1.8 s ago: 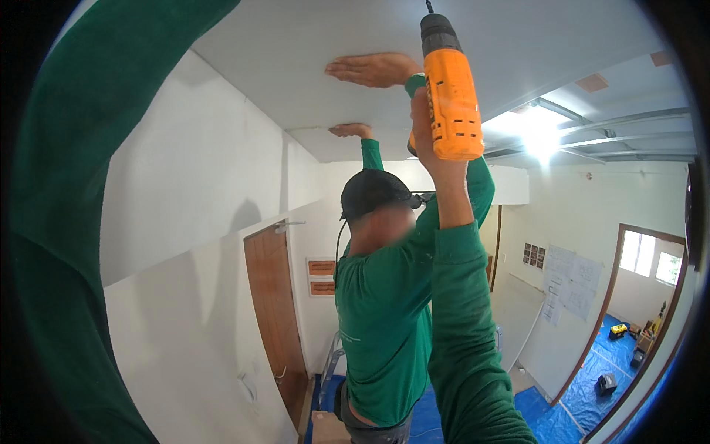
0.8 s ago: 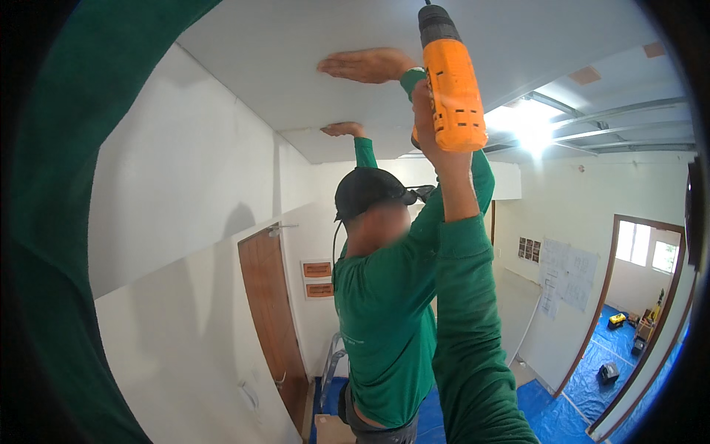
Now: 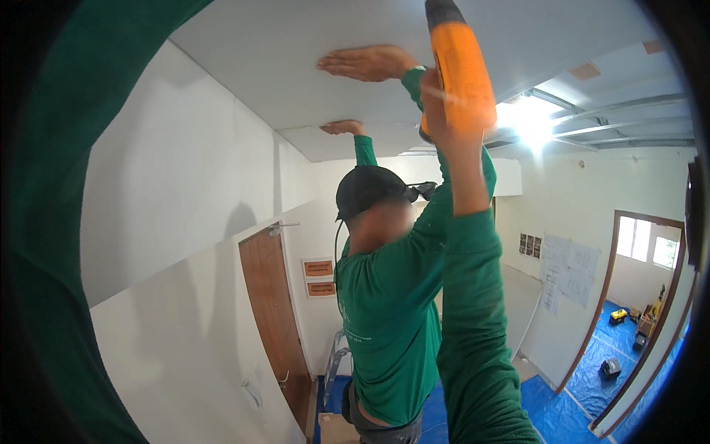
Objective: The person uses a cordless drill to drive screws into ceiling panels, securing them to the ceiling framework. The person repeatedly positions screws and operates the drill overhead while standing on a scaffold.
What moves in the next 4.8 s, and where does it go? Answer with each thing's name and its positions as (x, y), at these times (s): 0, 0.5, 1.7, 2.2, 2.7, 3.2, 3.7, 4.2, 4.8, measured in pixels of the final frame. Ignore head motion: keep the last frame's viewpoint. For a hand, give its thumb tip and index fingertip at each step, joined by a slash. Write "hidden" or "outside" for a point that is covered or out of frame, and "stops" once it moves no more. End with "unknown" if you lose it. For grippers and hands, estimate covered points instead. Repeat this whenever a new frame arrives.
orange cordless drill: (461, 73) (481, 129) (456, 86) (463, 88) (456, 90) (450, 88) stops
right hand: (421, 76)/(430, 72) (438, 120)/(442, 110) (415, 79)/(419, 80) (417, 79)/(413, 86) (409, 75)/(405, 83) (403, 75)/(402, 79) (405, 78)/(405, 81) (403, 80)/(404, 83) (399, 79)/(404, 76)

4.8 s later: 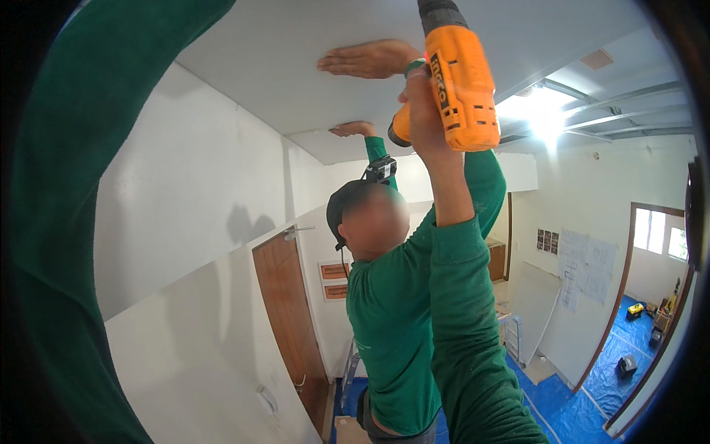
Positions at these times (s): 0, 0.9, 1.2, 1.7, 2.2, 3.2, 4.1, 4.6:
orange cordless drill: (458, 83) (462, 87) (460, 81) (476, 85) (487, 82) (463, 79) stops
right hand: (407, 77)/(412, 74) (407, 79)/(409, 82) (402, 78)/(410, 75) (421, 83)/(421, 84) (435, 69)/(451, 62) (412, 79)/(410, 85) (409, 73)/(413, 70) (412, 78)/(421, 69)

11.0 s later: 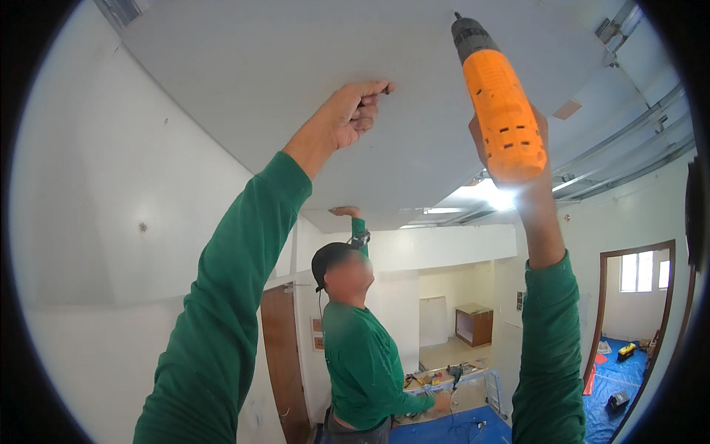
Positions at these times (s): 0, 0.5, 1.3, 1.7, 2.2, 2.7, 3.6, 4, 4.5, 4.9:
orange cordless drill: (501, 109) (431, 216) (414, 186) (409, 184) (414, 183) (405, 182) (414, 178) (414, 175) (421, 168) (422, 167)
left hand: (383, 83)/(390, 92) (381, 79)/(391, 86) (383, 78)/(394, 85) (384, 78)/(395, 85) (384, 78)/(395, 85) (386, 73)/(391, 82) (387, 82)/(397, 91) (393, 104)/(394, 104) stops
right hand: (472, 130)/(483, 103) (410, 210)/(418, 197) (389, 191)/(396, 180) (388, 185)/(391, 179) (387, 192)/(394, 177) (384, 186)/(387, 178) (386, 182)/(390, 177) (384, 180)/(391, 174) (393, 173)/(394, 169) (401, 179)/(395, 165)

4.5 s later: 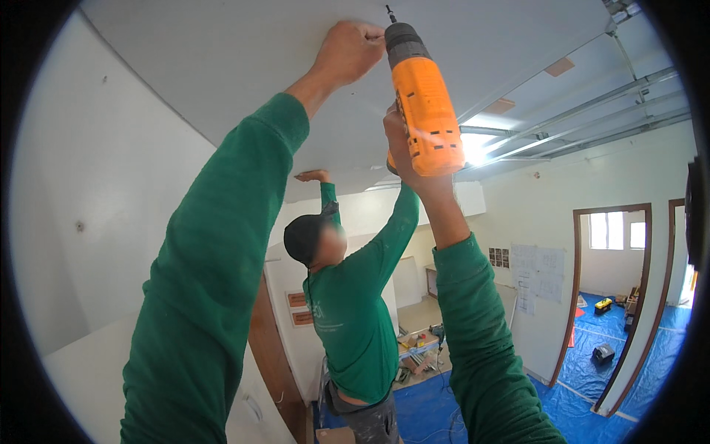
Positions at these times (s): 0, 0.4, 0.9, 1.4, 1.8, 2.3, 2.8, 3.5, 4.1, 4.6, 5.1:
orange cordless drill: (425, 111) (423, 111) (424, 109) (428, 107) (428, 107) (431, 105) (432, 103) (436, 98) (433, 100) (432, 96) (457, 148)
left hand: (382, 41)/(386, 42) (383, 40)/(386, 42) (385, 41)/(388, 44) (387, 39)/(390, 40) (385, 39)/(389, 44) (386, 40)/(390, 48) (390, 40)/(390, 48) (402, 43)/(390, 51) (399, 39)/(386, 42) (389, 37)/(385, 44) (400, 37)/(391, 39)
right hand: (392, 117)/(392, 112) (397, 126)/(391, 109) (389, 118)/(396, 107) (393, 114)/(399, 107) (394, 112)/(397, 108) (399, 112)/(403, 104) (398, 109)/(403, 104) (402, 109)/(415, 95) (403, 111)/(414, 94) (410, 106)/(421, 91) (432, 151)/(446, 138)

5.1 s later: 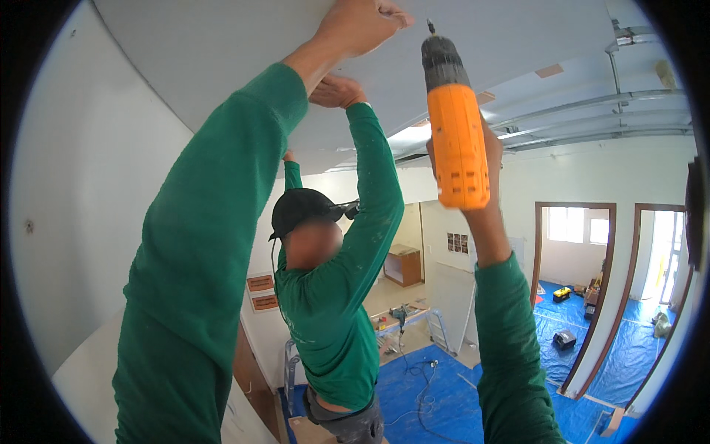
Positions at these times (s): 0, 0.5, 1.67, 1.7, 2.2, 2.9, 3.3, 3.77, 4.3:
orange cordless drill: (456, 135) (478, 375) (388, 439) (389, 437) (406, 415) (393, 420) (386, 380) (322, 226) (332, 179)
small black screw: hidden hidden hidden hidden (322, 357) hidden hidden (306, 149) (318, 127)
left hand: (407, 16)/(394, 17) (380, 378)/(393, 390) (310, 427)/(318, 428) (310, 420)/(316, 421) (307, 352)/(318, 354) (334, 363)/(335, 368) (348, 285)/(351, 291) (304, 141)/(315, 147) (317, 122)/(325, 125)
right hand: (431, 136)/(446, 124) (457, 357)/(446, 364) (367, 435)/(369, 434) (368, 433)/(368, 431) (370, 431)/(371, 425) (387, 419)/(373, 406) (372, 371)/(372, 353) (334, 222)/(340, 209) (351, 169)/(351, 163)

